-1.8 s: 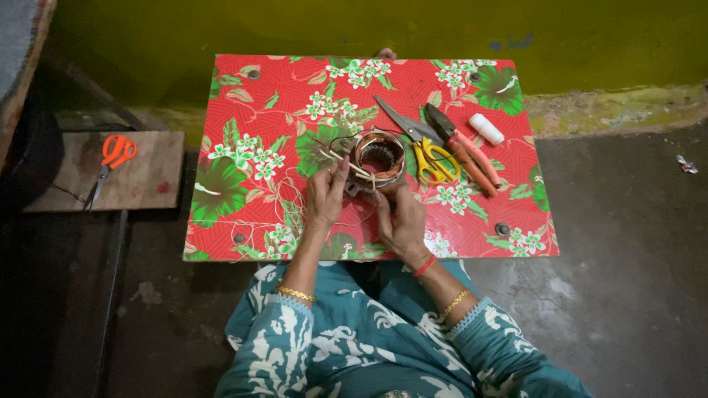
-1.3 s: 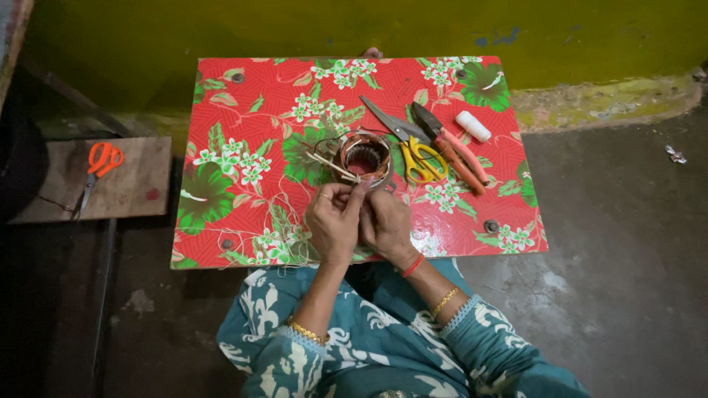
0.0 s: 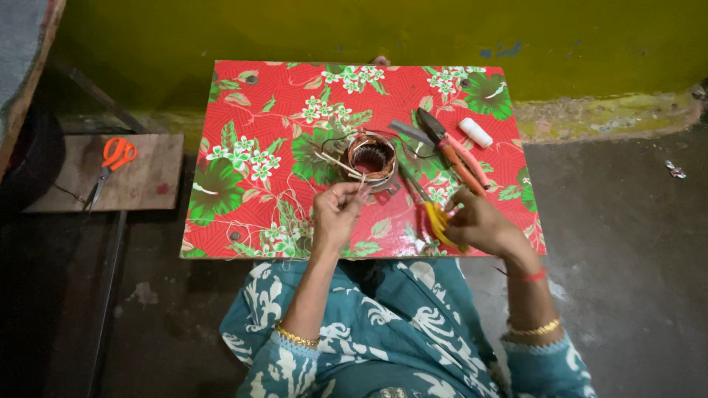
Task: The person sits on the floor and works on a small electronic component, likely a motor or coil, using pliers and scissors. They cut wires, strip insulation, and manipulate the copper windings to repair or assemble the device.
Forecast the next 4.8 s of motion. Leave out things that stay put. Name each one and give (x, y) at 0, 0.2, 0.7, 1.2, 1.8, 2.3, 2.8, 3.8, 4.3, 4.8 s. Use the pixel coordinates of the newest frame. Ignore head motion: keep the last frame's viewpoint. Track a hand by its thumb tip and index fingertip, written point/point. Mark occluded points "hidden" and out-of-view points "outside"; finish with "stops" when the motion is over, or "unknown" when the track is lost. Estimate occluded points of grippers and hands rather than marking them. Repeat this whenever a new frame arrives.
yellow-handled scissors: (429, 206) (445, 215) (463, 231) (452, 212) (426, 212) (417, 211) (403, 208) (393, 207) stops
left hand: (364, 193)/(365, 188) (357, 183)/(361, 189) (369, 195)/(357, 171) (353, 163)/(349, 167) (369, 162)/(359, 164) (374, 165)/(363, 167) (369, 165)/(366, 168) (374, 163)/(367, 169) (369, 162)/(366, 165) (377, 164)/(368, 171)
right hand: (447, 231)/(449, 211) (467, 250)/(459, 227) (482, 273)/(477, 230) (477, 256)/(475, 212) (442, 253)/(444, 213) (427, 253)/(432, 216) (408, 253)/(418, 215) (389, 254)/(408, 215) (390, 254)/(407, 216) (385, 252)/(406, 211)

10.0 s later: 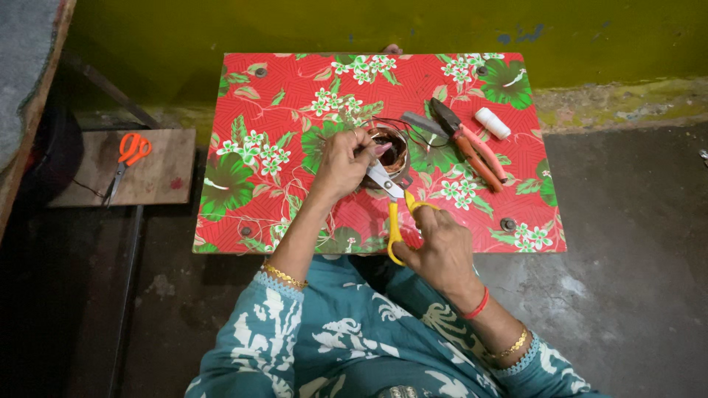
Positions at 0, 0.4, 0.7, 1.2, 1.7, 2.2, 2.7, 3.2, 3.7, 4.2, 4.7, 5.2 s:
yellow-handled scissors: (397, 193) (395, 191) (395, 191) (396, 189) (394, 187) (397, 188) (458, 187) (469, 162) (441, 164) (446, 133) stops
orange-handled scissors: (124, 164) (124, 164) (124, 164) (124, 164) (124, 164) (124, 164) (124, 164) (124, 164) (124, 164) (124, 164) (124, 164) (65, 183)
loose white thread: (291, 208) (293, 208) (294, 208) (296, 207) (293, 206) (291, 206) (286, 208) (316, 216) (309, 208) (300, 195) stops
left hand: (383, 146)/(372, 156) (380, 150)/(376, 159) (385, 148)/(374, 159) (384, 152)/(375, 162) (384, 147)/(375, 158) (370, 143)/(364, 151) (346, 149)/(345, 153) (313, 167)/(314, 170) (287, 158)/(280, 159) (247, 127)/(244, 129) (120, 143)/(71, 142) (114, 174)/(51, 170)
right hand: (396, 243)/(416, 215) (392, 240)/(419, 211) (392, 240)/(417, 215) (394, 229)/(420, 207) (392, 236)/(416, 209) (396, 240)/(420, 202) (460, 242)/(491, 198) (459, 198)/(483, 177) (434, 190)/(439, 184) (381, 197)/(388, 195) (386, 203)/(386, 193) (418, 266)/(415, 248)

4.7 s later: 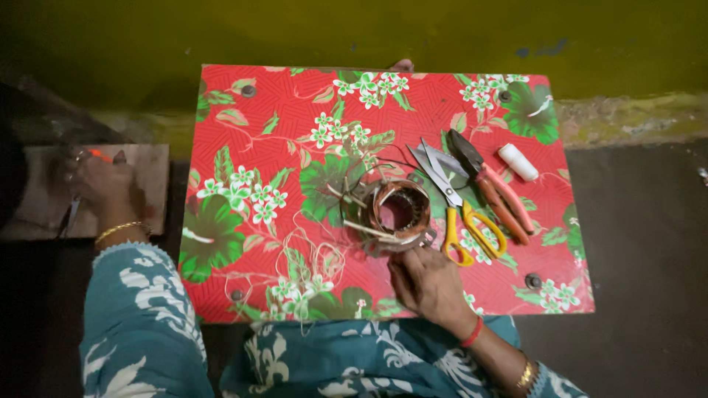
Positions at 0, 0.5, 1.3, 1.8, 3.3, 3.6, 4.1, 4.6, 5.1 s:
orange-handled scissors: (80, 190) (60, 219) (71, 202) (341, 282) (414, 279) (411, 293) (456, 300) (444, 299) (437, 302)
left hand: (123, 149)/(72, 143) (113, 180)/(47, 170) (98, 186)/(63, 171) (363, 287)/(363, 277) (376, 220)/(403, 218) (354, 225)/(384, 235) (399, 226)/(391, 200) (381, 225)/(378, 223) (383, 224)/(377, 217)
right hand: (393, 268)/(395, 259) (419, 344)/(418, 326) (425, 350)/(426, 328) (419, 266)/(395, 265) (406, 310)/(397, 295) (431, 322)/(396, 305) (474, 351)/(440, 320) (455, 343)/(434, 325) (445, 335)/(427, 326)

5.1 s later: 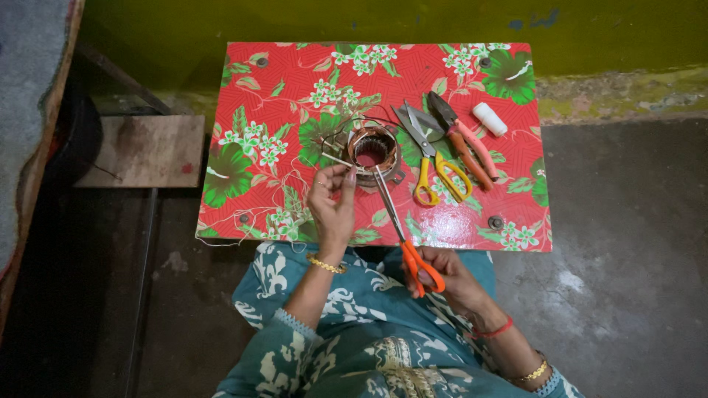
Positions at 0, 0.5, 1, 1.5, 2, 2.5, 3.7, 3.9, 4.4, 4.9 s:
orange-handled scissors: (404, 241) (403, 242) (402, 241) (407, 241) (417, 236) (415, 238) (423, 195) (415, 195) (399, 205) (410, 220)
left hand: (352, 174)/(348, 168) (345, 177)/(342, 178) (360, 180)/(353, 189) (367, 184)/(360, 152) (362, 174)/(365, 159) (359, 174)/(358, 175) (367, 184)/(364, 189) (368, 186)/(366, 188) (367, 186)/(365, 187) (372, 183)/(360, 169)
right hand: (420, 274)/(406, 268) (422, 272)/(406, 269) (420, 270)/(405, 268) (431, 275)/(411, 268) (437, 270)/(418, 264) (425, 278)/(416, 263) (438, 229)/(446, 188) (428, 230)/(437, 189) (394, 244)/(416, 207) (409, 261)/(429, 223)

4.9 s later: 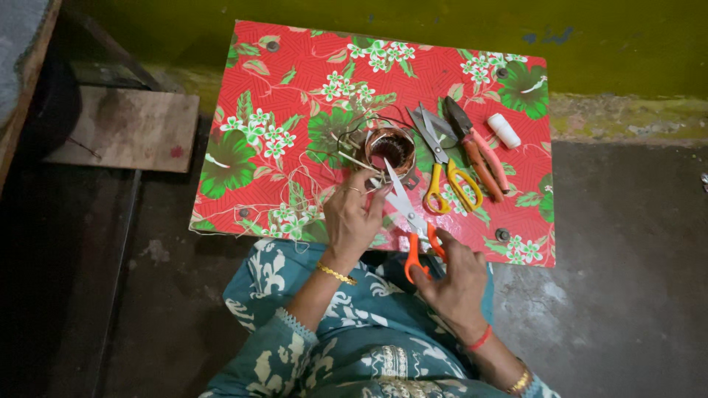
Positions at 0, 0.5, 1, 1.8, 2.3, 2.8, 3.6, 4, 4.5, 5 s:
orange-handled scissors: (418, 227) (444, 234) (421, 220) (404, 215) (400, 211) (401, 210) (396, 204) (412, 212) (470, 146) (450, 166)
loose white thread: (295, 201) (291, 204) (289, 200) (286, 202) (285, 198) (288, 197) (288, 193) (277, 201) (288, 183) (292, 176)
left hand: (385, 188)/(374, 172) (368, 181)/(373, 171) (378, 159)/(372, 161) (386, 160)/(375, 165) (383, 157)/(370, 165) (378, 159)/(371, 167) (383, 154)/(377, 162) (347, 118)/(344, 132) (275, 83)/(271, 88) (295, 114)/(286, 97)
right hand: (415, 269)/(439, 232) (442, 275)/(469, 238) (420, 263)/(445, 226) (397, 257)/(423, 224) (391, 254)/(416, 217) (391, 252)/(416, 215) (384, 246)/(412, 213) (402, 256)/(433, 223) (463, 181)/(486, 163) (458, 171)/(462, 164)

